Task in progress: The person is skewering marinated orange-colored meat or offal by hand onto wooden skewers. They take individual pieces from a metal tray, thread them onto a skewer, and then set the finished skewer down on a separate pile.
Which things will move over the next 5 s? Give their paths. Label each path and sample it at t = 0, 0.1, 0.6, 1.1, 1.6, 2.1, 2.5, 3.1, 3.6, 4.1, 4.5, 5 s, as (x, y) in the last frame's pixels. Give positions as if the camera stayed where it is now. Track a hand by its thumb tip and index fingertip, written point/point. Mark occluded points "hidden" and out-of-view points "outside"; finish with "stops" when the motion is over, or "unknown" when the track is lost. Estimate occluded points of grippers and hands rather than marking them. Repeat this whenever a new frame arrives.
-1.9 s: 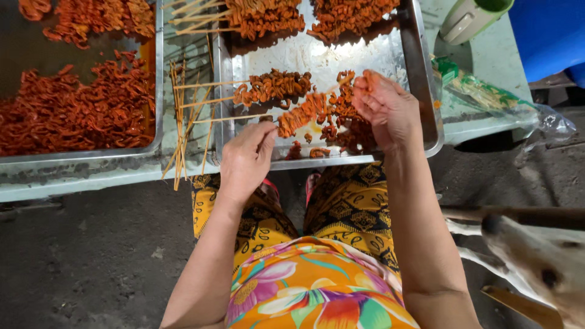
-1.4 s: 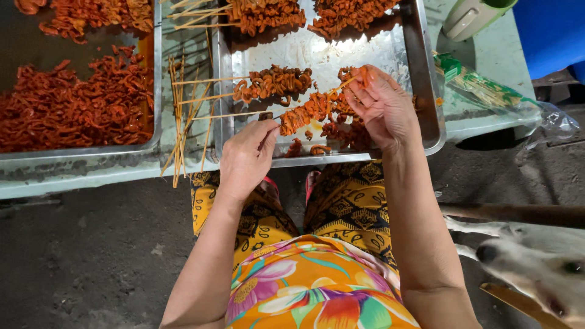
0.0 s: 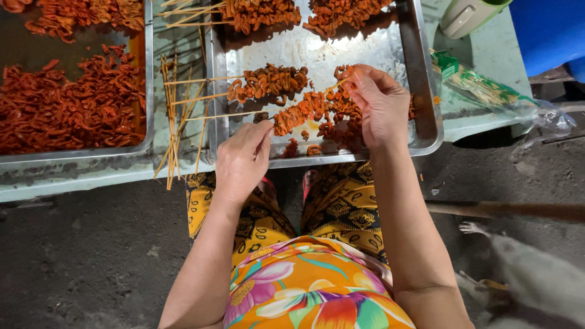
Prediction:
wooden skewer partly threaded with orange offal: (298, 113) (298, 112) (296, 110) (298, 112) (298, 113) (297, 112) (298, 111) (290, 105) stops
strip of orange marinated offal: (353, 75) (349, 78) (346, 72) (349, 73) (349, 72) (336, 84) (323, 93) hidden hidden hidden hidden hidden
right hand: (359, 74)/(358, 69) (357, 76)/(355, 71) (365, 72)/(360, 73) (367, 73)/(363, 63) (369, 73)/(363, 66) (349, 82)/(346, 77) (333, 90)/(333, 84) (371, 84)/(370, 76) (368, 95)/(367, 88) (377, 94)/(375, 86) (393, 89)/(393, 80) (381, 116)/(376, 97)

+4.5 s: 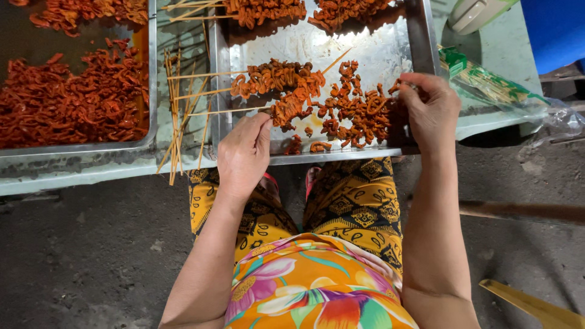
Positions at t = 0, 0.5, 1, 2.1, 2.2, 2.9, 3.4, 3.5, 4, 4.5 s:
wooden skewer partly threaded with orange offal: (294, 101) (294, 100) (294, 99) (306, 113) (305, 110) (304, 106) (304, 108) stops
curly strip of orange marinated offal: hidden hidden (375, 95) (359, 86) (361, 84) (359, 85) (366, 83) (365, 81) (364, 82) (355, 81)
left hand: (269, 120)/(266, 117) (268, 119)/(264, 116) (268, 120)/(264, 115) (278, 129)/(274, 123) (277, 127)/(273, 121) stops
right hand: (400, 84)/(400, 74) (387, 111)/(382, 92) (379, 97)/(381, 93) (373, 74)/(370, 70) (373, 74)/(369, 70) (374, 74)/(368, 67) (376, 72)/(370, 65) (375, 70)/(368, 65) (374, 71)/(368, 64) (367, 72)/(361, 65)

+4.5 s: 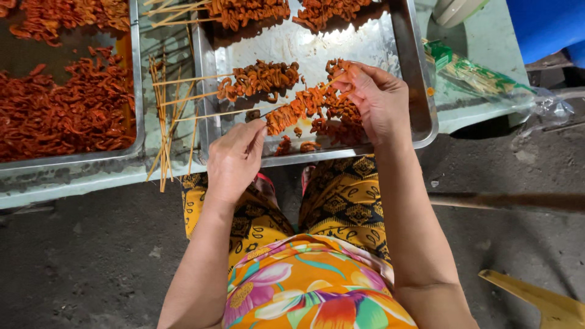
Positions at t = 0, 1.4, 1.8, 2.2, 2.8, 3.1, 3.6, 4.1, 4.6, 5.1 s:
curly strip of orange marinated offal: (344, 79) (338, 74) (337, 72) (353, 69) (352, 72) (351, 71) (351, 79) (345, 75) (345, 77) (326, 91)
right hand: (355, 70)/(349, 63) (347, 81)/(346, 66) (359, 72)/(341, 90) (366, 68)/(356, 62) (366, 66)/(358, 67) (366, 67)/(362, 65) (364, 72)/(359, 69) (356, 69)/(343, 68) (360, 69)/(346, 61) (338, 83)/(328, 77)

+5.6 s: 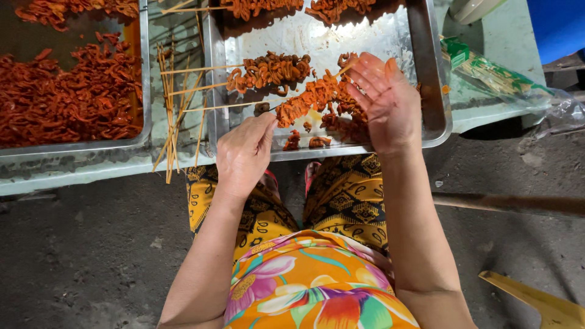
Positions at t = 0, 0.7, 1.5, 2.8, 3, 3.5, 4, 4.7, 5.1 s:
wooden skewer partly threaded with orange offal: (303, 101) (302, 100) (294, 97) (291, 93) (287, 95) (298, 103) (306, 108) stops
wooden skewer fully loaded with orange offal: (266, 76) (266, 76) (266, 76) (266, 76) (266, 76) (266, 76) (266, 76) (271, 75) (302, 68)
left hand: (274, 122)/(272, 117) (275, 120)/(270, 115) (266, 116)/(264, 113) (262, 117)/(259, 113) (261, 117)/(259, 114) (271, 121)/(267, 119) (272, 135)/(265, 132) (226, 89)/(225, 87) (245, 93)/(245, 89)
right hand: (397, 61)/(369, 57) (337, 94)/(329, 102) (393, 108)/(395, 103) (373, 100)/(370, 79) (356, 123)/(348, 112) (384, 108)/(384, 96) (372, 109)/(377, 101) stops

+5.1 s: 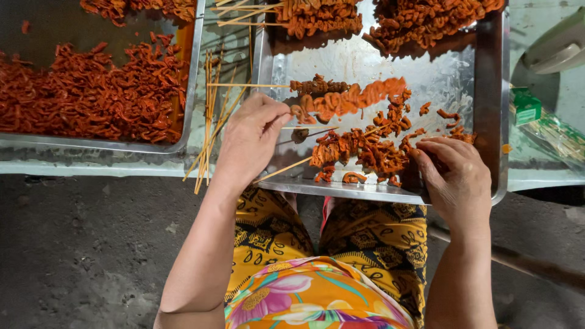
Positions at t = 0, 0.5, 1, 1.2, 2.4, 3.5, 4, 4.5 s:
wooden skewer fully loaded with orange offal: (349, 100) (414, 95) (416, 111) (418, 114) (404, 124) (398, 109) (376, 79) (324, 42)
left hand: (286, 116)/(287, 111) (338, 134)/(336, 127) (344, 145)/(342, 134) (343, 146)/(341, 136) (334, 153)/(333, 145) (332, 149)/(335, 144) (303, 112)/(307, 105) (290, 83)/(285, 78)
right hand: (416, 153)/(422, 143) (353, 151)/(359, 124) (359, 137)/(373, 109) (361, 136)/(376, 107) (445, 114)/(459, 87) (363, 147)/(375, 122) (393, 146)/(405, 119) (397, 142)/(399, 129)

